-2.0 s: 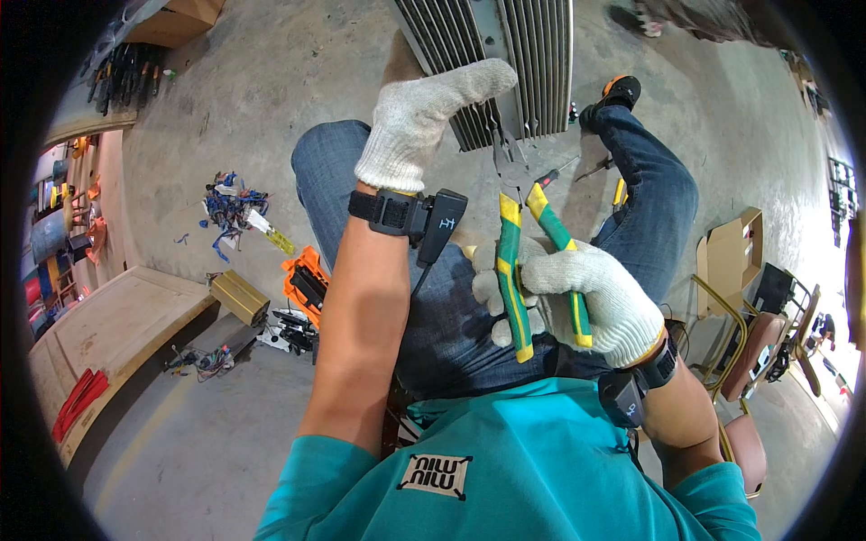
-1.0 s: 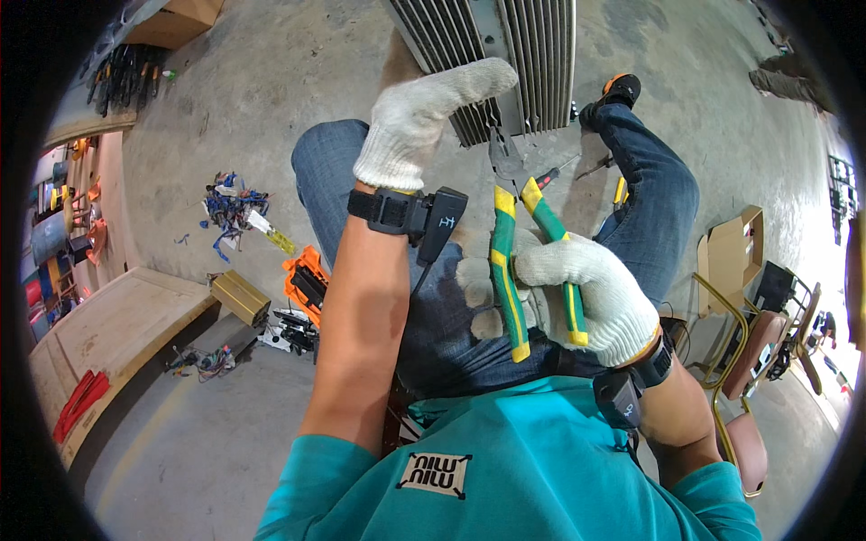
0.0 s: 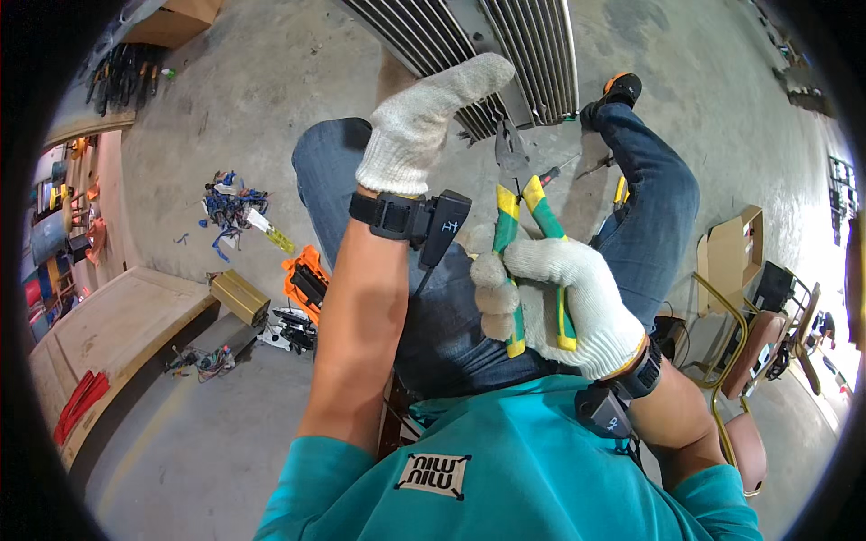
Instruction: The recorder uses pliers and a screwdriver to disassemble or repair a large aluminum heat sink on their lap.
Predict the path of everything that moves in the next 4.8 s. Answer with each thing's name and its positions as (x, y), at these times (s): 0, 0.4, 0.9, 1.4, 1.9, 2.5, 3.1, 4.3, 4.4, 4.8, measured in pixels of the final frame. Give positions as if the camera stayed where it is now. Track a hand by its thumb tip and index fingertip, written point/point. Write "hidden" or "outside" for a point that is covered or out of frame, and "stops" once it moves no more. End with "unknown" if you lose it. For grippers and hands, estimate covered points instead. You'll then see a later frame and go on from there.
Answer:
finned aluminum heat sink: (480, 41) (480, 38) (482, 38) (483, 39) (483, 41) hidden hidden (468, 55) (467, 56) (495, 73)
green and yellow pliers: (525, 223) (520, 223) (535, 228) (528, 223) (533, 224) (537, 220) (538, 221) (590, 197) (608, 179) (609, 130)
right hand: (516, 248)/(480, 242) (512, 255)/(479, 246) (532, 260)/(498, 263) (521, 264)/(487, 250) (526, 270)/(496, 249) (530, 261)/(503, 268) (531, 255)/(506, 261) (570, 229)/(556, 216) (584, 213)/(574, 191) (584, 142)/(573, 138)

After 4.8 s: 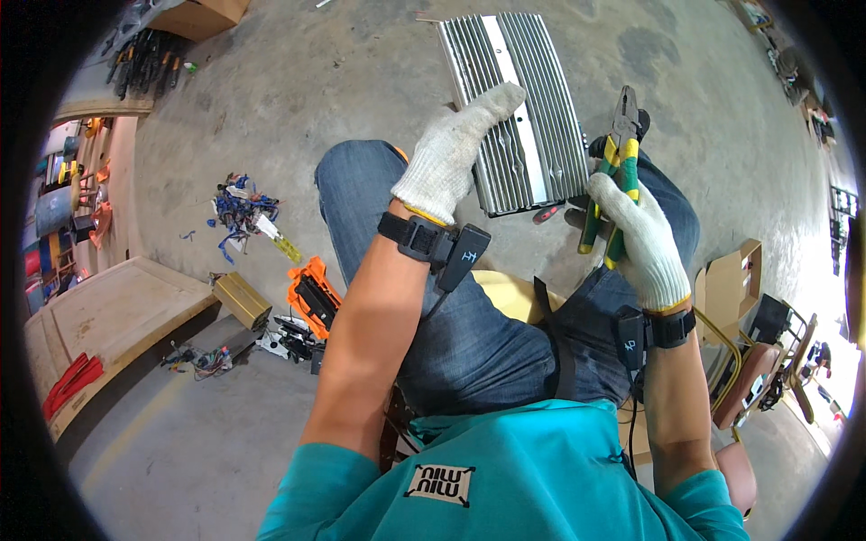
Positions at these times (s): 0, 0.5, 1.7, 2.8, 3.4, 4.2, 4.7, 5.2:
finned aluminum heat sink: (517, 108) (521, 137) (596, 145) (457, 131) (479, 143) (491, 148) (496, 153) (512, 163)
green and yellow pliers: (618, 169) (607, 202) (639, 253) (701, 244) (568, 264) (566, 271) stops
screwdriver with black and red handle: (543, 216) (543, 216) (543, 216) (543, 216) (543, 216) (676, 189) (651, 172) (618, 153)
left hand: (513, 93)/(507, 99) (510, 130)/(509, 133) (579, 267)/(500, 151) (405, 162)/(407, 158) (462, 142)/(438, 153) (491, 150)/(458, 164) (504, 154)/(464, 167) (531, 187)/(478, 189)
right hand: (595, 179)/(584, 175) (583, 212)/(570, 195) (592, 269)/(573, 214) (681, 239)/(677, 246) (549, 279)/(566, 275) (613, 200)/(614, 192) (602, 207)/(601, 204) (549, 216)/(552, 216)

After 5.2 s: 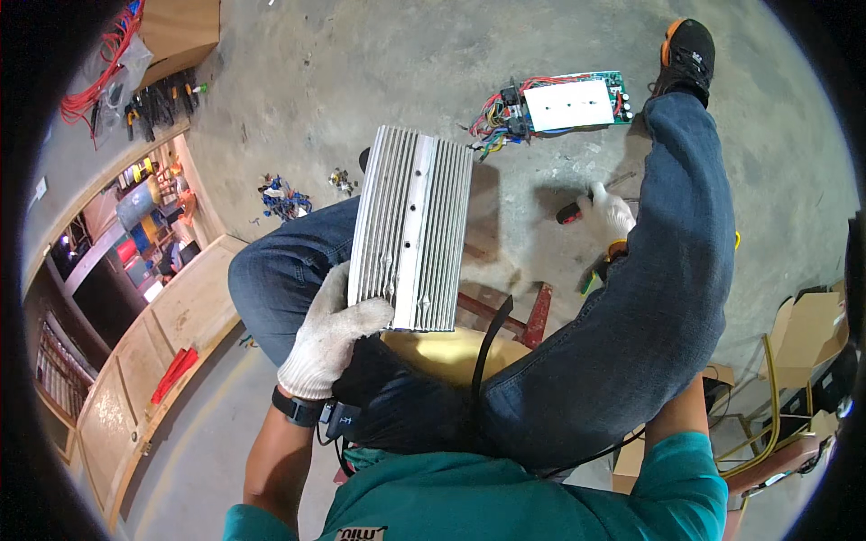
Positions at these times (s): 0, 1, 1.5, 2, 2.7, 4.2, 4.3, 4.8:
finned aluminum heat sink: (411, 227) (335, 388) (314, 460) (266, 417) (299, 370) (304, 375) (304, 367) (302, 367)
screwdriver with black and red handle: (585, 203) (769, 432) outside outside outside (298, 529) (299, 535) (300, 525)
left hand: (386, 301)/(375, 265) (339, 454)/(319, 351) (308, 477)/(305, 400) (259, 435)/(233, 348) (274, 389)/(259, 291) (284, 399)/(241, 275) (283, 395)/(248, 270) (280, 396)/(251, 271)
right hand: (579, 203)/(588, 199) (789, 383)/(815, 366) outside outside outside/(338, 534) outside/(338, 506) outside/(332, 510) outside/(334, 500)

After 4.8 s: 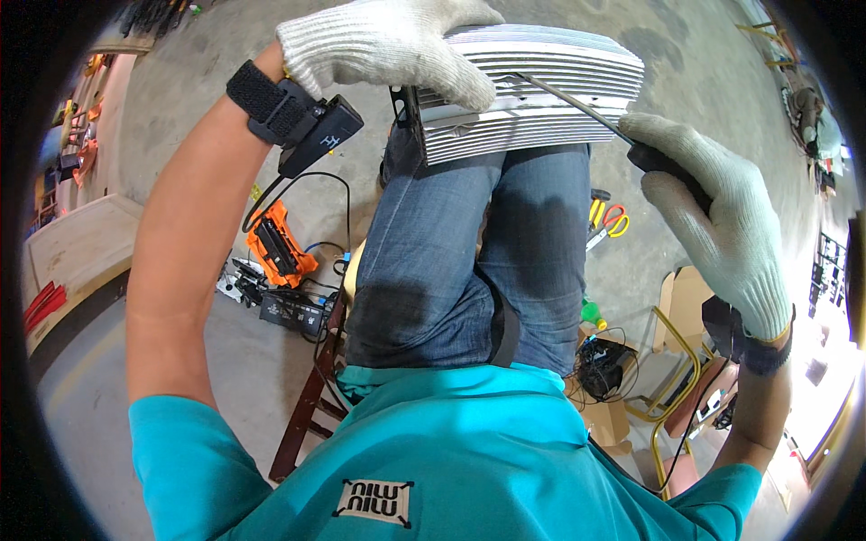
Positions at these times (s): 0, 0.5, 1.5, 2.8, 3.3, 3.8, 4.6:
screwdriver with black and red handle: (633, 147) (623, 133) (585, 124) (575, 142) (564, 148) (635, 162) (638, 144)
left hand: (491, 101)/(487, 32) (508, 102)/(498, 26) (518, 104)/(499, 24) (531, 120)/(508, 20) (501, 108)/(486, 25) (496, 109)/(494, 25) (506, 105)/(496, 28)
right hand: (665, 185)/(633, 127) (672, 176)/(628, 124) (649, 197)/(603, 133) (606, 223)/(594, 146) (580, 229)/(577, 152) (652, 226)/(636, 144) (674, 182)/(625, 115)

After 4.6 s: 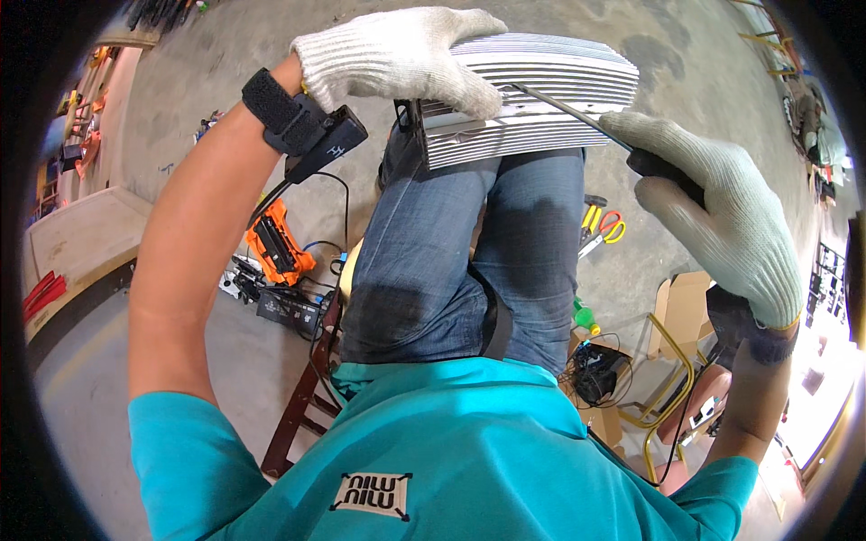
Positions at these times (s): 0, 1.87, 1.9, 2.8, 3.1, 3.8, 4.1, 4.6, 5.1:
finned aluminum heat sink: (521, 97) (527, 100) (527, 101) (527, 99) (527, 99) (536, 101) (534, 107) (537, 111) (529, 98)
screwdriver with black and red handle: (628, 151) (619, 146) (621, 147) (593, 122) (589, 130) (584, 108) (586, 107) (585, 107) (612, 171)
left hand: (498, 111)/(493, 35) (493, 121)/(488, 35) (494, 121)/(488, 34) (492, 119)/(497, 41) (493, 121)/(496, 41) (520, 143)/(525, 35) (526, 147)/(525, 44) (513, 144)/(515, 46) (497, 109)/(496, 37)
right hand: (663, 189)/(616, 123) (655, 187)/(613, 132) (655, 184)/(614, 130) (669, 166)/(615, 121) (662, 172)/(603, 126) (669, 138)/(613, 95) (682, 121)/(623, 76) (677, 124)/(612, 76) (639, 221)/(620, 142)

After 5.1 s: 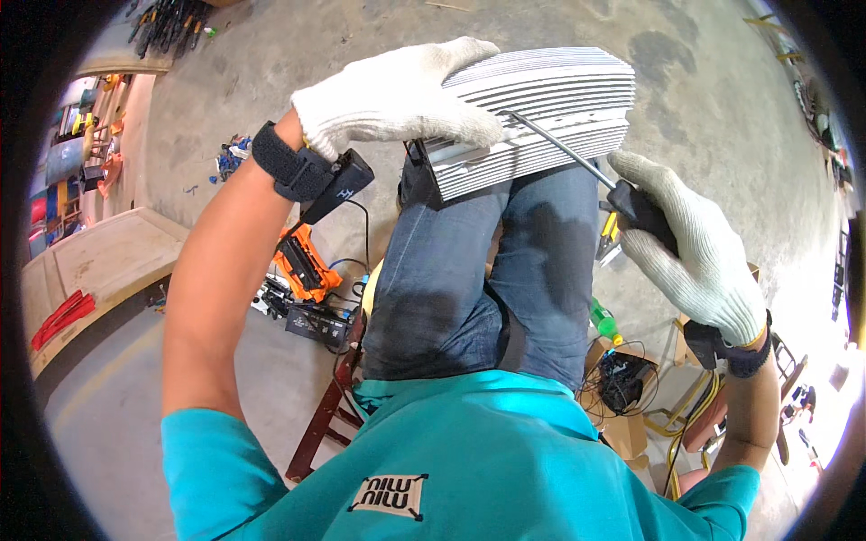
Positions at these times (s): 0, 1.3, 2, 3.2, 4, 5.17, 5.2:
screwdriver with black and red handle: (612, 189) (622, 158) (619, 171) (599, 174) (629, 187) (629, 179) (629, 178)
left hand: (491, 136)/(488, 58) (461, 152)/(482, 55) (461, 137)/(482, 50) (487, 149)/(466, 69) (479, 152)/(475, 73) (489, 161)/(486, 83) (489, 160)/(487, 81)
right hand: (642, 239)/(618, 159) (673, 211)/(665, 153) (663, 230)/(658, 176) (664, 238)/(620, 186) (671, 242)/(648, 181) (676, 222)/(644, 169) (675, 222)/(645, 170)

